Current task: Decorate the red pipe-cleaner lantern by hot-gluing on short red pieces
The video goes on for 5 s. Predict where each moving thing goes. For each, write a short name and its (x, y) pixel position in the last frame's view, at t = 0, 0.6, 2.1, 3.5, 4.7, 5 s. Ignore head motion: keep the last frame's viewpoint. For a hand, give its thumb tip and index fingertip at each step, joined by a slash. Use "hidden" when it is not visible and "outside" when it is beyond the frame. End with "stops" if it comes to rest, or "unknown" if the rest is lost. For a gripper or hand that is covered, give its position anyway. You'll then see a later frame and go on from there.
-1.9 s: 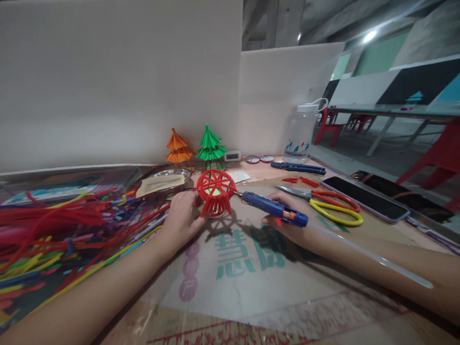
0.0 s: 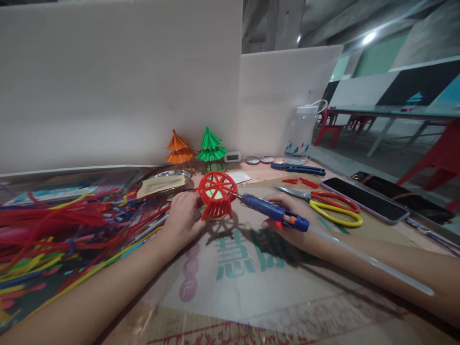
blue hot glue gun: (275, 212) (274, 211) (269, 215) (245, 168) stops
left hand: (208, 211)/(203, 207) (208, 212)/(205, 205) (210, 208)/(205, 202) (193, 206)/(194, 208) (221, 239)/(230, 248) (221, 240)/(229, 247)
right hand: (262, 221)/(260, 205) (261, 221)/(261, 206) (259, 226)/(258, 210) (257, 182)/(253, 174) (237, 232)/(239, 233) (239, 237)/(242, 242)

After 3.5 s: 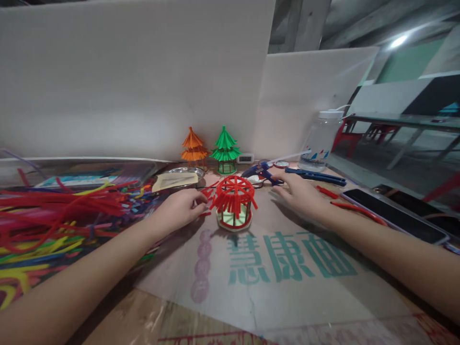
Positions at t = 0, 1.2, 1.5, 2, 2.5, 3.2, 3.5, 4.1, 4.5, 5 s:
short red pipe-cleaner piece: hidden (252, 238) (250, 244) (264, 200) (262, 214) (264, 205) (263, 206) (258, 212) stops
left hand: (206, 205)/(206, 207) (238, 242)/(246, 253) (237, 243)/(245, 252) (224, 234)/(221, 219) (233, 222)/(234, 204) (230, 223)/(228, 212) (230, 223)/(227, 212) (222, 222)/(227, 212) stops
right hand: (273, 187)/(269, 178) (256, 238)/(256, 238) (257, 243)/(259, 248) (274, 203)/(274, 213) (270, 220)/(267, 227) (270, 214)/(279, 226) (268, 214)/(277, 226) (262, 210)/(261, 215) (254, 223)/(259, 223) (250, 222)/(259, 224)

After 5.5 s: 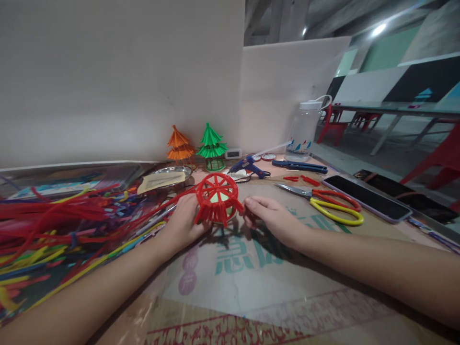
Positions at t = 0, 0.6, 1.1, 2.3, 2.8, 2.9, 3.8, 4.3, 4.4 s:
blue hot glue gun: (247, 165) (247, 165) (247, 165) (247, 165) (247, 165) (247, 165) (246, 165) (265, 161) (273, 170)
right hand: (240, 201)/(248, 219) (251, 191)/(259, 193) (247, 203)/(233, 203) (323, 173)/(328, 184) unknown

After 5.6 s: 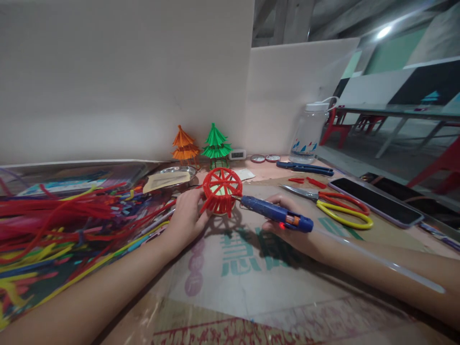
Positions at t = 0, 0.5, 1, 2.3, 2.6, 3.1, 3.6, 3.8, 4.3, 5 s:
right hand: (260, 224)/(264, 212) (260, 224)/(264, 212) (258, 225)/(260, 214) (258, 228)/(260, 220) (259, 227)/(259, 211) (258, 228)/(257, 210) (259, 228)/(259, 211) (260, 228)/(259, 211) stops

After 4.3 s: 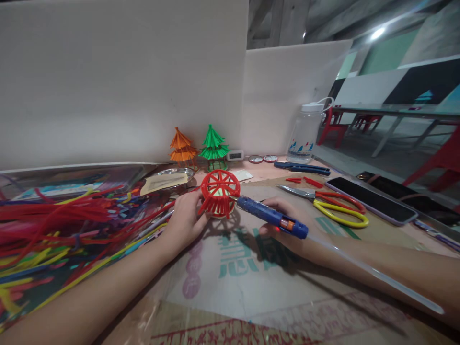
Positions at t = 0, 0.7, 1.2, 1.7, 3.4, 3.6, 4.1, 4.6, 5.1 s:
red pipe-cleaner lantern: (219, 194) (219, 194) (219, 195) (227, 200) stops
blue hot glue gun: (273, 218) (271, 218) (279, 218) (263, 164) (250, 162) stops
short red pipe-cleaner piece: hidden hidden hidden hidden (216, 208) (221, 217) (232, 236) (243, 211) (240, 212)
left hand: (210, 210)/(209, 198) (210, 210)/(209, 197) (213, 210)/(213, 199) (191, 194)/(196, 194) (207, 211)/(219, 207) (218, 221)/(228, 224) (225, 236)/(228, 239) (219, 221)/(216, 198) (224, 215)/(222, 205)
right hand: (258, 228)/(257, 212) (258, 229)/(257, 215) (262, 228)/(266, 210) (257, 171)/(263, 174) unknown

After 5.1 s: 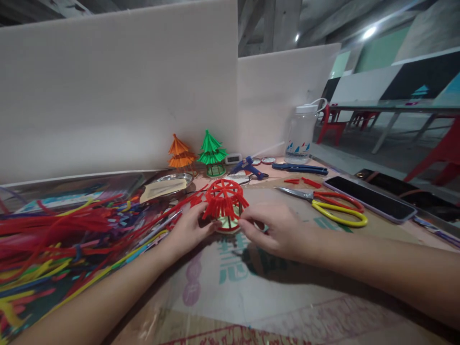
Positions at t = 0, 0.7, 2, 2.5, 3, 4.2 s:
right hand: (241, 224)/(243, 233) (246, 219)/(252, 229) (237, 221)/(240, 227) (236, 221)/(240, 226) (234, 222)/(235, 224) (232, 220)/(234, 224)

